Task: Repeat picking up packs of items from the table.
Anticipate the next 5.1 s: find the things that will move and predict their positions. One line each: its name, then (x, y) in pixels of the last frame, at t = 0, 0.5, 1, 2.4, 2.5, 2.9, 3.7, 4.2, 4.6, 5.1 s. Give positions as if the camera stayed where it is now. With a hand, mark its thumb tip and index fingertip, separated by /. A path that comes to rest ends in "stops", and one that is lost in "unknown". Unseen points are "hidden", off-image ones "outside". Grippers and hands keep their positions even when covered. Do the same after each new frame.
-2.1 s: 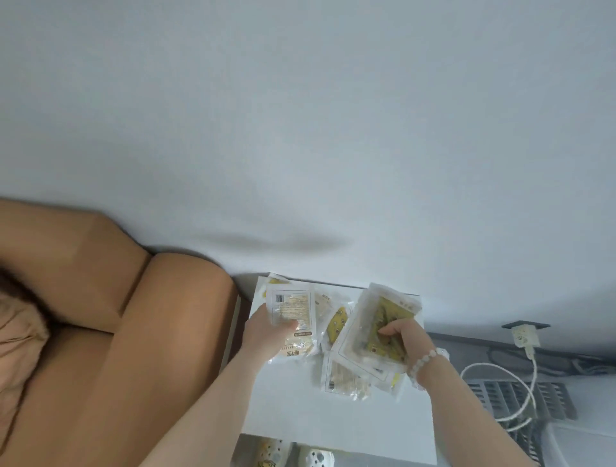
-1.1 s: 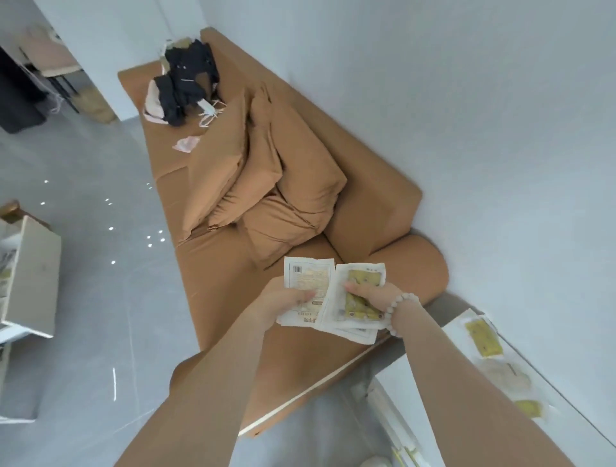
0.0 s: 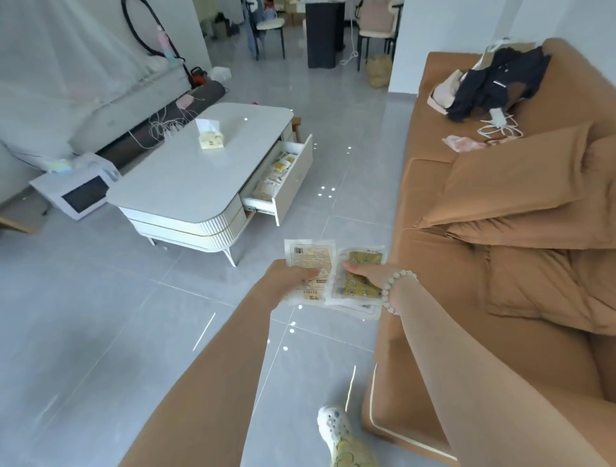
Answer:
clear packs with beige printed label: (309, 271) (280, 204) (269, 177) (260, 120) (262, 115) (274, 109) (265, 111) (270, 148) (271, 179) (270, 184)
bunch of dark yellow packs: (359, 277) (320, 206) (304, 176) (281, 118) (284, 113) (294, 108) (280, 107) (282, 139) (276, 167) (273, 174)
left hand: (320, 271)/(317, 267) (291, 203)/(288, 200) (277, 175)/(275, 175) (265, 117)/(263, 121) (267, 112)/(265, 116) (279, 106)/(277, 109) (268, 107)/(266, 112) (273, 144)/(272, 151) (270, 171)/(270, 188) (270, 180)/(267, 186)
right hand: (333, 259)/(356, 281) (306, 193)/(322, 209) (288, 164)/(305, 182) (271, 111)/(281, 124) (275, 107)/(284, 119) (284, 102)/(295, 114) (270, 105)/(280, 112) (273, 139)/(282, 142) (270, 169)/(276, 167) (269, 177)/(275, 170)

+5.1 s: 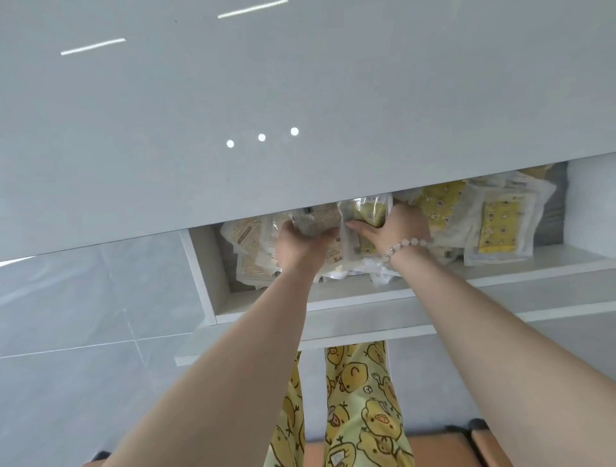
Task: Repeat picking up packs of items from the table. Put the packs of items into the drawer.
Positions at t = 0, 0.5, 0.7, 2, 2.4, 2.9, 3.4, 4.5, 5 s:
bunch of dark yellow packs: (367, 229) (376, 225) (376, 220) hidden hidden hidden hidden hidden hidden
left hand: (337, 222)/(312, 224) (335, 222)/(269, 236) (333, 223)/(266, 225) unknown
right hand: (346, 220)/(388, 231) (362, 217)/(420, 200) (360, 213)/(404, 190) unknown

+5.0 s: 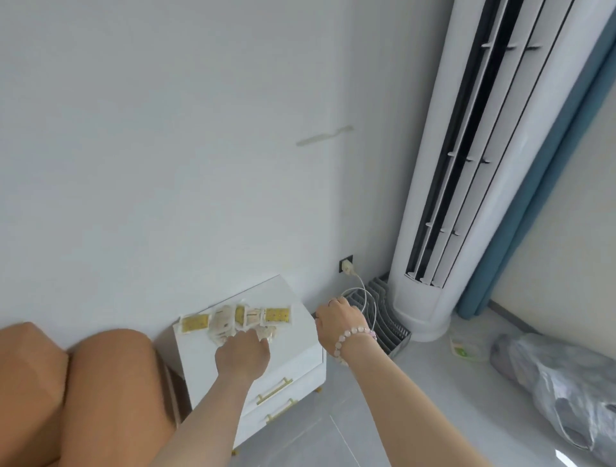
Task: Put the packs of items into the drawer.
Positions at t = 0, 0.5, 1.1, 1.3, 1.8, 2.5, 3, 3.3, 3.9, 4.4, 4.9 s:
small stack of yellow patterned packs: (222, 320) (222, 320) (222, 320) (222, 320) (222, 320) (223, 316) (218, 318) (220, 319) (230, 284) (256, 240) (361, 243)
fanned bunch of yellow patterned packs: (277, 315) (277, 315) (277, 315) (277, 315) (277, 315) (275, 318) (279, 325) (276, 314) (276, 276) (293, 241) (400, 263)
left hand: (260, 332)/(253, 337) (210, 309)/(207, 322) (218, 297)/(214, 303) (227, 310)/(218, 315) (243, 317)/(219, 305) (231, 320)/(220, 313) (223, 319)/(221, 313) (219, 321)/(218, 317) (229, 280)/(223, 279) (259, 235)/(257, 237) (364, 241)/(365, 242)
right hand: (318, 311)/(321, 310) (270, 290)/(271, 287) (252, 308)/(273, 287) (250, 322)/(270, 291) (249, 342)/(268, 305) (262, 331)/(273, 313) (282, 345)/(282, 333) (278, 318)/(275, 311) (275, 272)/(283, 275) (289, 233)/(295, 238) (395, 249)/(403, 253)

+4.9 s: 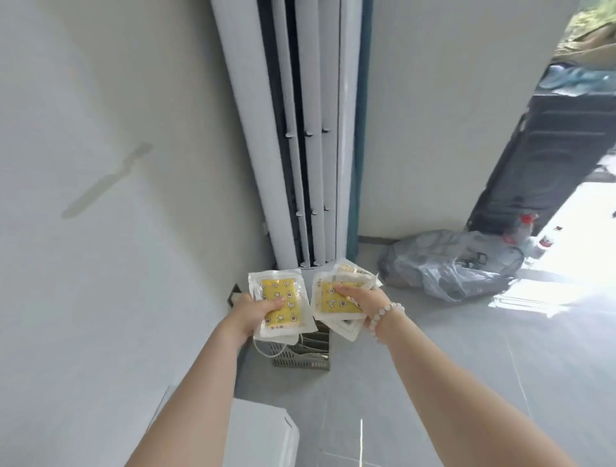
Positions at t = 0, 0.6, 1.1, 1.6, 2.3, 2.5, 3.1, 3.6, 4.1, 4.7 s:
small stack of yellow patterned packs: (281, 303) outside outside outside hidden hidden hidden hidden hidden hidden
fanned bunch of yellow patterned packs: (342, 299) outside outside outside hidden hidden hidden hidden hidden hidden
left hand: (286, 302)/(283, 298) (612, 337)/(606, 332) outside outside unknown
right hand: (330, 290)/(337, 284) outside outside unknown

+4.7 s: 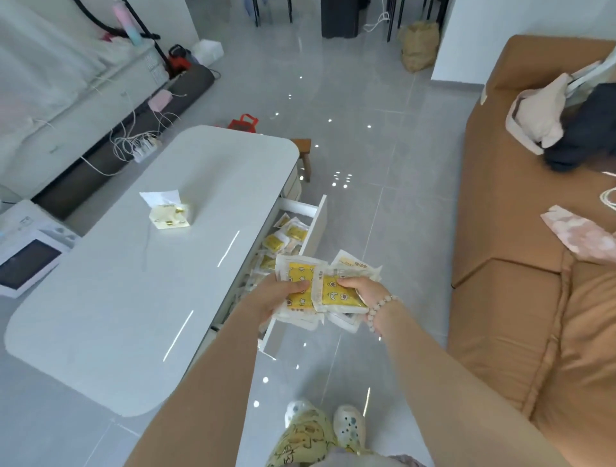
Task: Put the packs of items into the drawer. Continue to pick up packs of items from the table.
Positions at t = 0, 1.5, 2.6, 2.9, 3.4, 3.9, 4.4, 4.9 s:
small stack of yellow patterned packs: (299, 287) (260, 243) (272, 241) (273, 238) (273, 238) hidden hidden hidden
fanned bunch of yellow patterned packs: (344, 292) (286, 242) (294, 238) (293, 237) (284, 223) hidden hidden hidden
left hand: (311, 286)/(308, 280) (268, 243)/(267, 251) (279, 246)/(265, 248) (282, 246)/(263, 244) (283, 233)/(270, 228) (158, 179)/(151, 188) outside unknown
right hand: (330, 280)/(335, 288) (274, 236)/(292, 242) (286, 238)/(298, 226) (290, 235)/(293, 221) (285, 225)/(280, 218) (176, 158)/(173, 165) outside unknown

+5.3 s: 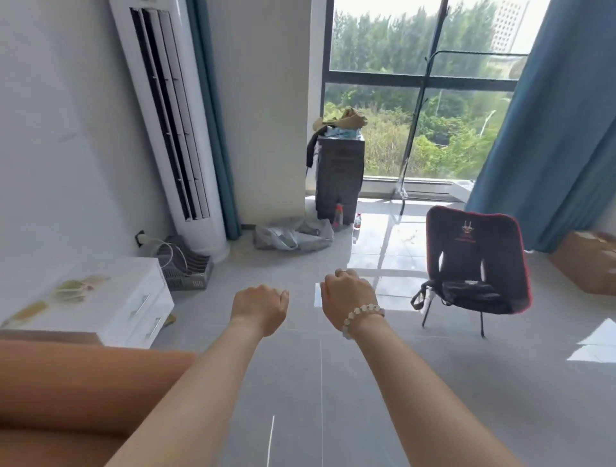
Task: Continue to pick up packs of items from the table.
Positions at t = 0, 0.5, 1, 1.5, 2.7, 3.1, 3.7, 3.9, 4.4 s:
left hand: (286, 285)/(276, 300) (222, 224)/(219, 234) (154, 223)/(153, 237) (133, 215)/(133, 228) (66, 213)/(69, 224) (23, 244)/(24, 248) (59, 293)/(20, 301) (75, 290)/(29, 303) (81, 286)/(40, 299)
right hand: (328, 278)/(329, 281) (257, 211)/(259, 217) (182, 207)/(185, 211) (162, 205)/(167, 209) (100, 193)/(105, 200) (62, 225)/(64, 228) (78, 270)/(50, 272) (70, 284)/(44, 288) (94, 282)/(76, 278)

